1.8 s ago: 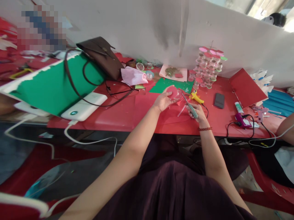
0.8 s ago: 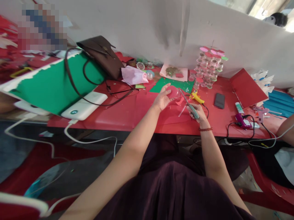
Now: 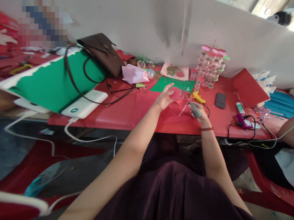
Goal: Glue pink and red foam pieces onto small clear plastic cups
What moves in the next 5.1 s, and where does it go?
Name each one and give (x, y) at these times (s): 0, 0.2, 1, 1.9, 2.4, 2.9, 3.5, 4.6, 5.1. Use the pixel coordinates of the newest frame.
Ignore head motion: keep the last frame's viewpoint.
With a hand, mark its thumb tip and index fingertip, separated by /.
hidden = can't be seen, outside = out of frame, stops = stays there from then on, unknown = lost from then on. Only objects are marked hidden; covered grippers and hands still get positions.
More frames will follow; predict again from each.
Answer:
scissors with gray-green handles: (191, 106) (191, 106) (191, 106) (191, 106) (190, 102) (189, 104) (192, 102) (189, 103) (194, 100)
right hand: (187, 105)/(188, 105) (187, 106)/(188, 105) (186, 107)/(185, 106) (187, 107)/(186, 105) (185, 106)/(188, 101) (186, 108)/(187, 103) (188, 105)/(189, 103) (185, 107)/(188, 101) (189, 104)/(192, 100)

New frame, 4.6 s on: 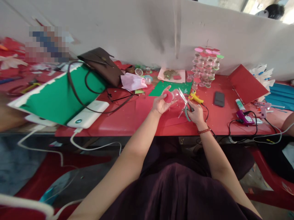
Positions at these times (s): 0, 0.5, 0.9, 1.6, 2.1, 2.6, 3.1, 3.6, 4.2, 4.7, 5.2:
left hand: (168, 93)/(169, 86) (166, 92)/(168, 87) (166, 92)/(167, 92) (171, 97)/(169, 98) stops

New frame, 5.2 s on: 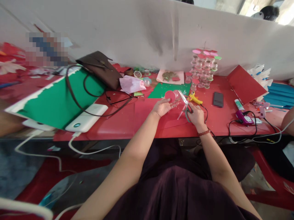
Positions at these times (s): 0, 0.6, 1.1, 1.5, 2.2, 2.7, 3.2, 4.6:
clear plastic cup piece with red foam disc: (173, 97) (171, 94) (171, 95) (172, 95) (170, 94) (172, 97) (170, 94) (166, 92)
scissors with gray-green handles: (187, 104) (189, 102) (187, 104) (187, 104) (186, 103) (187, 103) (193, 101) hidden
left hand: (170, 99)/(169, 100) (168, 97)/(169, 98) (169, 98)/(169, 98) (170, 99)/(172, 98) (168, 98)/(168, 98) (170, 100)/(171, 99) (168, 98)/(167, 99) (164, 93)/(166, 93)

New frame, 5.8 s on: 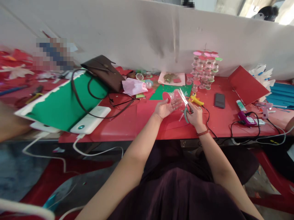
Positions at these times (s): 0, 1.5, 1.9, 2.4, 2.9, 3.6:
clear plastic cup piece with red foam disc: (171, 97) (168, 95) (168, 93) (167, 93) (171, 97) (179, 104)
scissors with gray-green handles: (187, 105) (193, 104) (190, 105) (189, 105) (186, 108) (184, 115)
left hand: (170, 97)/(176, 97) (166, 95)/(170, 95) (164, 94)/(170, 92) (162, 92)/(170, 92) (165, 93)/(172, 93) (173, 96)/(176, 97)
right hand: (185, 110)/(186, 102) (187, 107)/(191, 104) (185, 108)/(190, 105) (186, 109)/(191, 104) (186, 113)/(186, 106) (178, 111)/(182, 99)

